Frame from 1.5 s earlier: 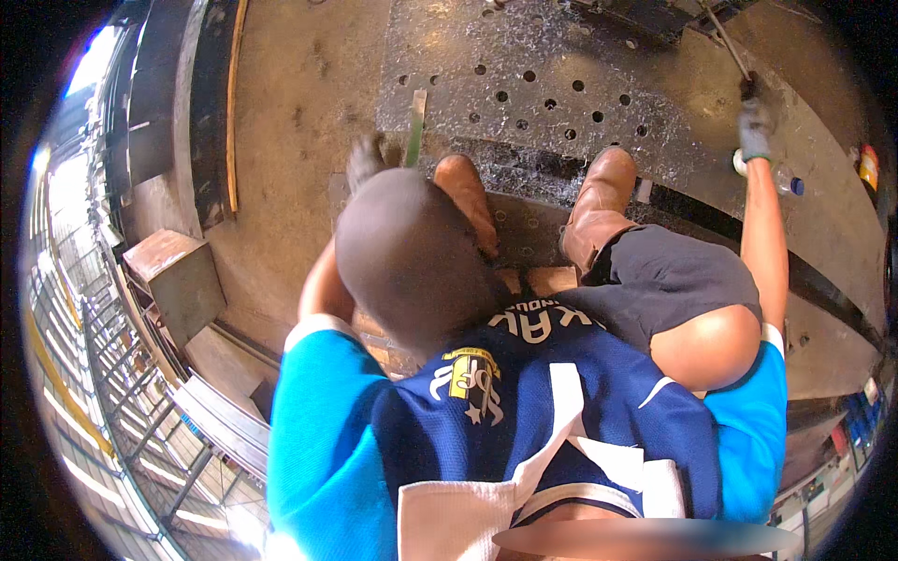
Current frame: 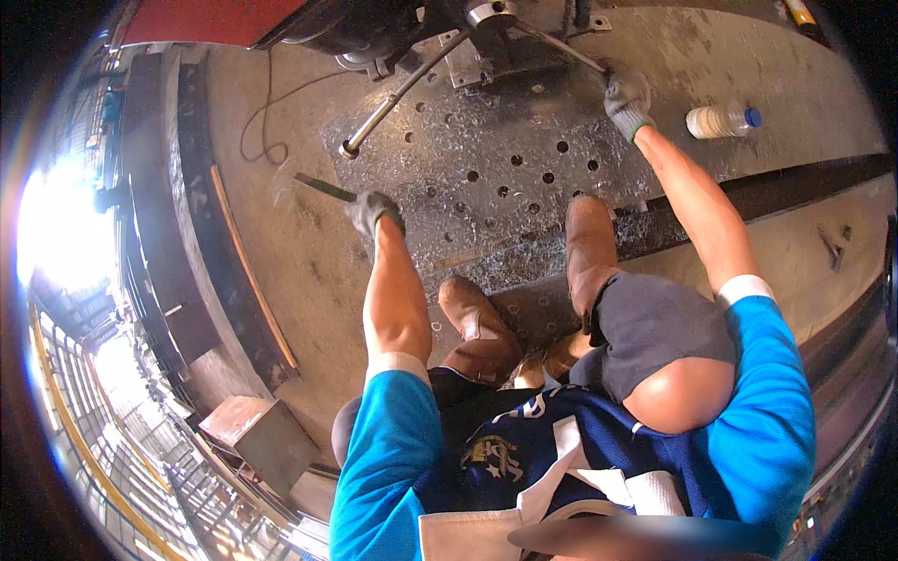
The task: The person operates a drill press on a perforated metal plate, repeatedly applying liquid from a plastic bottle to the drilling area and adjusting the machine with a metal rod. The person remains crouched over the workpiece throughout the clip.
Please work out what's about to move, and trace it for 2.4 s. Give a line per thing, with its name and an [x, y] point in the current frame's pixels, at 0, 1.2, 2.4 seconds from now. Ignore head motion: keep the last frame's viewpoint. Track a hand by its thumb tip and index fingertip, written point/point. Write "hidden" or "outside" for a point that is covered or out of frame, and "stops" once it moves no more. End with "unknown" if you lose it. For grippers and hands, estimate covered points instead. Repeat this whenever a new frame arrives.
green flat metal strip: [327, 188] [365, 194] [414, 188]
drill press with spoked metal feed handle: [491, 14] outside outside
left hand: [368, 191]/[370, 196] [399, 213]/[395, 209] [433, 229]/[429, 224]
right hand: [620, 75]/[621, 69] [623, 74]/[614, 65] [643, 60]/[640, 50]

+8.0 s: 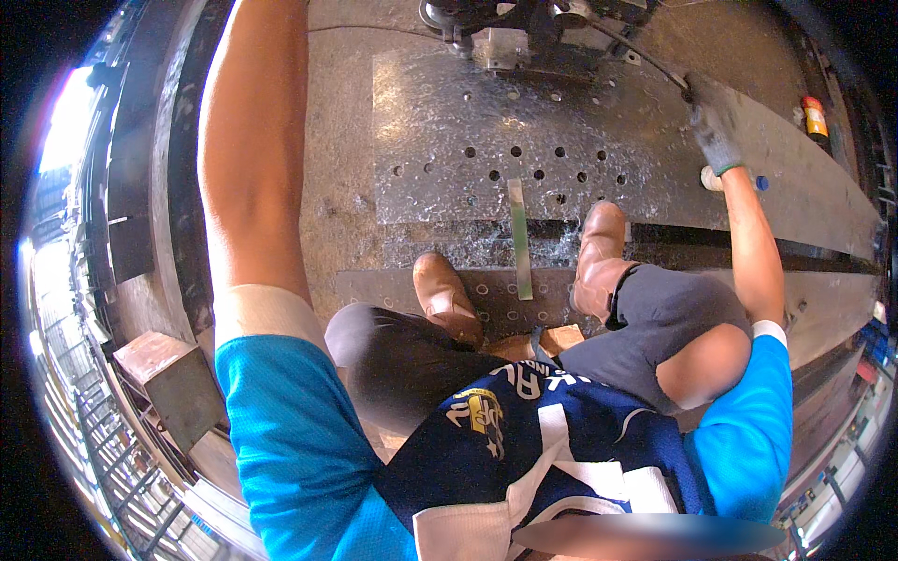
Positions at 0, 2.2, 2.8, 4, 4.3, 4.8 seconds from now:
right hand: [692, 114]/[697, 104] [689, 101]/[687, 91] [628, 14]/[631, 13] [767, 54]/[750, 37] [737, 68]/[732, 46] [714, 95]/[699, 75]

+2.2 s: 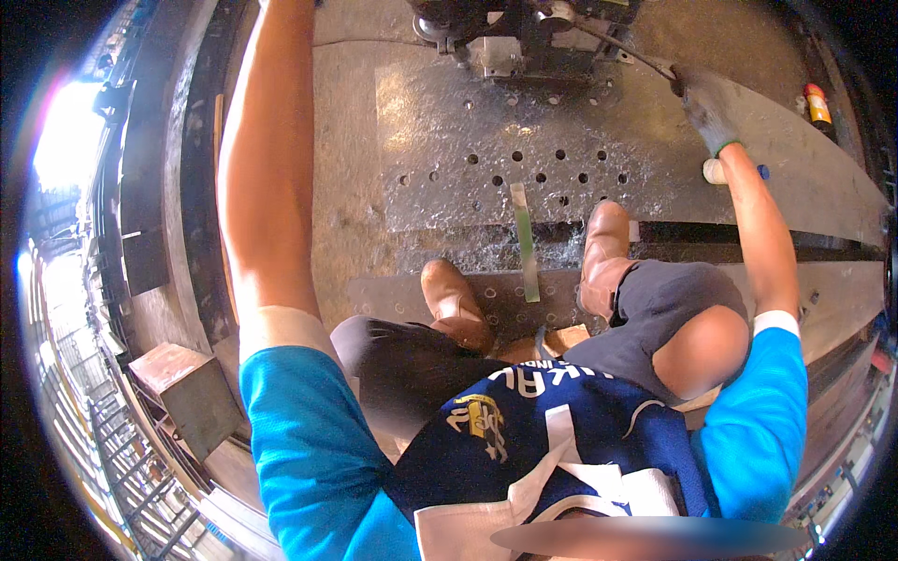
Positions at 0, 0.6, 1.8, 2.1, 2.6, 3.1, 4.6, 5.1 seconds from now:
right hand: [684, 95]/[682, 85] [619, 12]/[623, 12] [755, 39]/[738, 24] [724, 56]/[719, 34] [704, 86]/[688, 67] [487, 98]/[471, 106] [744, 108]/[735, 94] [727, 144]/[727, 134]

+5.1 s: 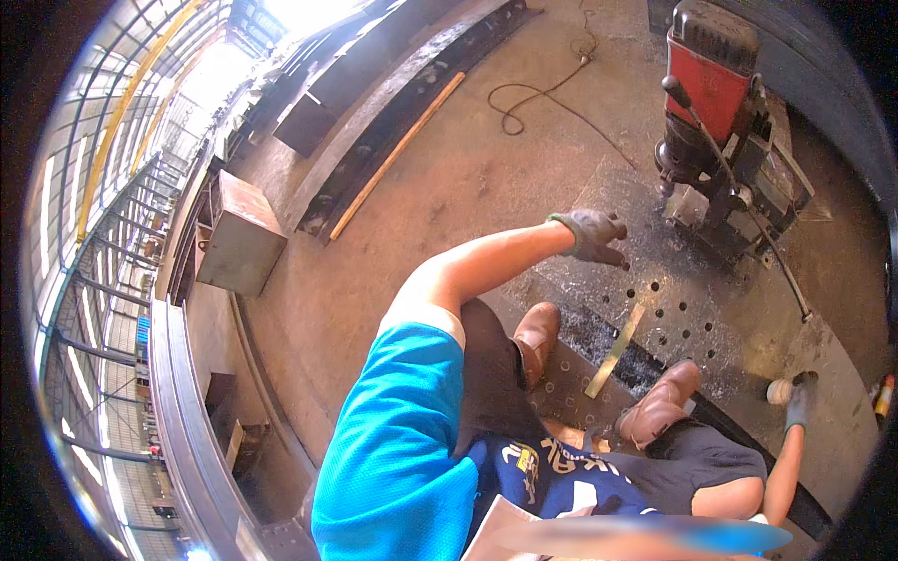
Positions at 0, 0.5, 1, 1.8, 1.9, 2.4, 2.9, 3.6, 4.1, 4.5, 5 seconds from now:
plastic bottle with blue cap: [783, 391] [720, 303] [664, 260] [672, 287] [672, 286] [680, 279] [685, 274] stops
left hand: [619, 265]/[620, 236] [710, 330]/[721, 263] [680, 251]/[679, 235] [694, 69]/[687, 61] [660, 85]/[647, 72] [645, 88]/[626, 80] [649, 91]/[633, 75] [654, 93]/[633, 88] [655, 95]/[634, 91] [653, 97]/[632, 95] [650, 97]/[630, 99]
right hand: [798, 379]/[804, 372] [740, 316]/[733, 305] [673, 295]/[658, 285] [670, 285]/[656, 285] [668, 278]/[655, 278] [676, 270]/[664, 269] [686, 274]/[675, 269] [689, 273]/[686, 268] [695, 260]/[681, 273] [691, 275]/[682, 270] [689, 278]/[680, 276]

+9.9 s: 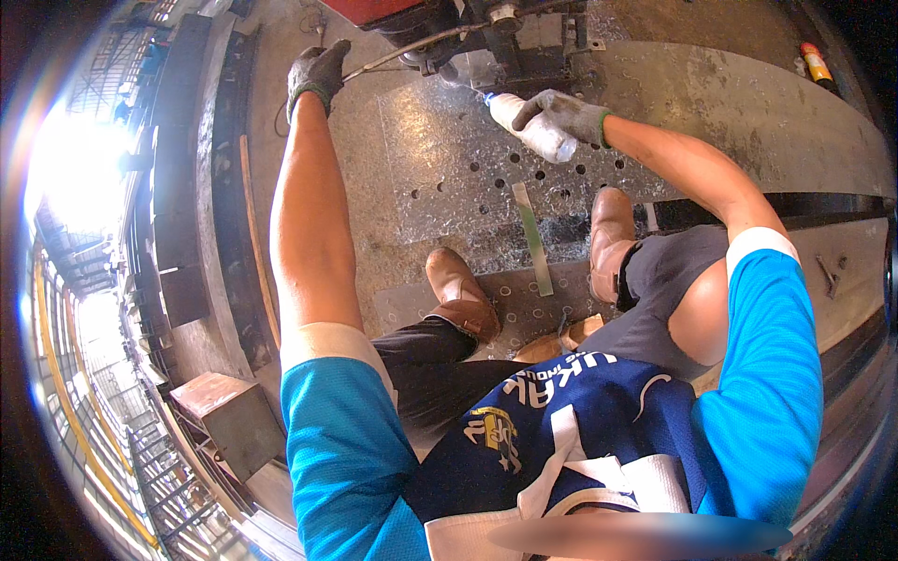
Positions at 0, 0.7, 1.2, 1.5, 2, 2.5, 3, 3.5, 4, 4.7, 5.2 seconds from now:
plastic bottle with blue cap: [532, 128] [526, 121] [531, 124] [532, 126] [525, 120] [530, 126] [529, 127] [528, 123] [525, 121] [527, 127] [507, 129]
drill press with spoked metal feed handle: [502, 14] [503, 15] [504, 14] [505, 14] [504, 14] [505, 14] [504, 15] [509, 17] [511, 13] [510, 14] [493, 31]
right hand: [521, 118]/[516, 130] [525, 124]/[513, 126] [528, 120]/[518, 128] [532, 122]/[517, 127] [523, 111]/[515, 127] [529, 118]/[514, 127] [524, 124]/[511, 124] [528, 116]/[515, 125] [517, 118]/[511, 120] [520, 126]/[512, 122] [507, 137]/[499, 138]

